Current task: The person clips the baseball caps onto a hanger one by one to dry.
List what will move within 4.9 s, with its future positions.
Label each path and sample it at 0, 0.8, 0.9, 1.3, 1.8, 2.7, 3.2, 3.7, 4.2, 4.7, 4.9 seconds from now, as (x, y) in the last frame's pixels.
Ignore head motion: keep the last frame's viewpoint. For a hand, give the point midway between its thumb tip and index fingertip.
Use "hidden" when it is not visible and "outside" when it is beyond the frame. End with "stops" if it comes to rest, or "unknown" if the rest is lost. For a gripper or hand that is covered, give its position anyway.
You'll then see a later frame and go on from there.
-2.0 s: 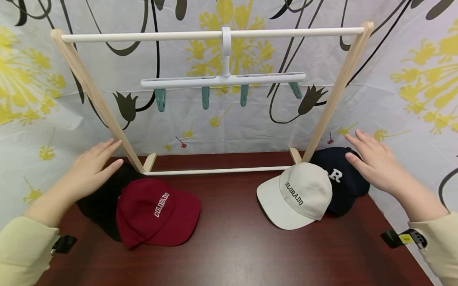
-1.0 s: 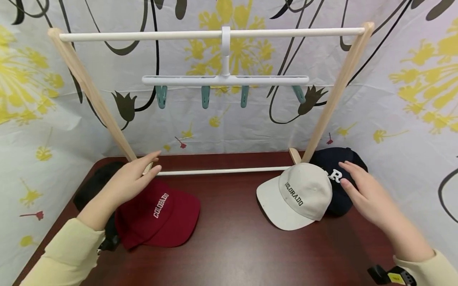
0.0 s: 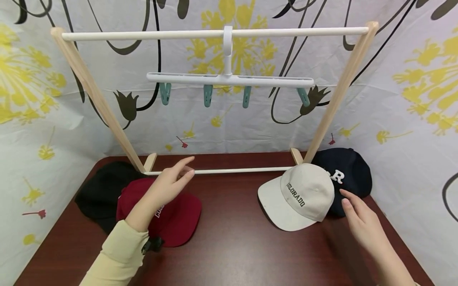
left hand: (199, 165) (221, 171) (224, 172) (237, 177) (247, 179) (256, 182) (259, 187) stops
right hand: (347, 194) (341, 205) (341, 206) (337, 210) (332, 211) (330, 212) (330, 212) (329, 212) (327, 213) (325, 214) (323, 214)

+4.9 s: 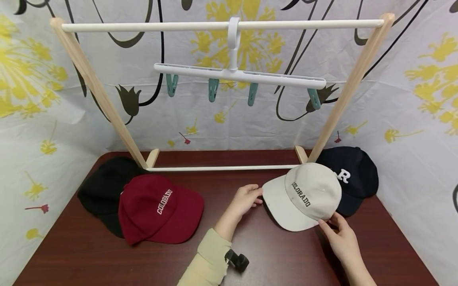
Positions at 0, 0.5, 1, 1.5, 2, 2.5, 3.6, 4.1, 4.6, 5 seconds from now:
white Colorado baseball cap: (303, 196) (304, 196) (303, 195) (303, 195) (305, 197) (305, 199) (305, 193) (300, 188) (300, 184) (299, 183)
left hand: (265, 187) (262, 185) (265, 187) (268, 188) (273, 194) (272, 202) (274, 201) (270, 199) stops
right hand: (328, 215) (327, 216) (326, 217) (326, 217) (324, 218) (323, 218) (326, 211) (318, 211) (311, 207) (310, 205)

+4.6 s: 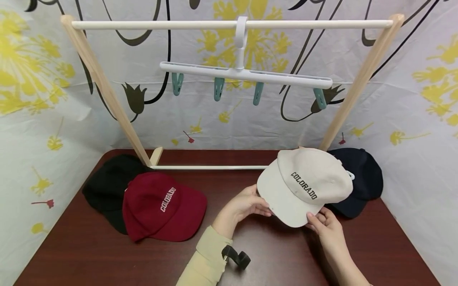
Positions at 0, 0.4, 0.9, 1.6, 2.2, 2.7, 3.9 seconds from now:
white Colorado baseball cap: (304, 185) (303, 184) (299, 178) (285, 175) (275, 174) (266, 170) (245, 161)
left hand: (275, 199) (274, 198) (265, 186) (250, 177) (243, 176) (235, 174) (217, 167)
right hand: (315, 208) (314, 206) (312, 199) (304, 191) (296, 186) (288, 181) (270, 170)

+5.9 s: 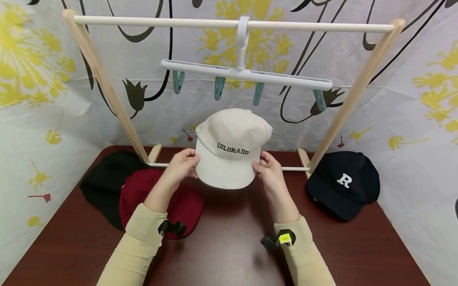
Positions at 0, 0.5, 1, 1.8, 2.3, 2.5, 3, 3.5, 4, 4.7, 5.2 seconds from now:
left hand: (205, 156) (202, 155) (201, 153) (201, 145) (200, 128) (202, 118) (208, 99) (218, 85) stops

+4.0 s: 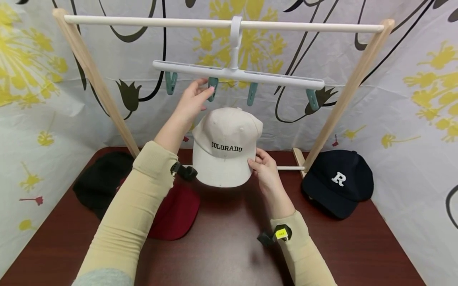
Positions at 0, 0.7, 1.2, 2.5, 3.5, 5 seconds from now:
left hand: (215, 82) (214, 82) (216, 84) (218, 88) stops
right hand: (253, 153) (252, 154) (251, 154) (250, 152) (252, 149) (245, 160)

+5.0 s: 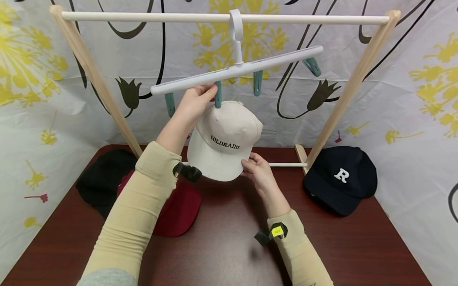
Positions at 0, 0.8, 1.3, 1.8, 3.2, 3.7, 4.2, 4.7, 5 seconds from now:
white Colorado baseball cap: (224, 141) (223, 138) (223, 136) (218, 131) stops
left hand: (221, 85) (220, 89) (219, 93) (218, 98) (247, 132) (265, 150) (276, 160) (285, 164) (289, 168)
right hand: (246, 157) (245, 161) (246, 161) (251, 162) (318, 172) (344, 173) (356, 176) (360, 179) (359, 180)

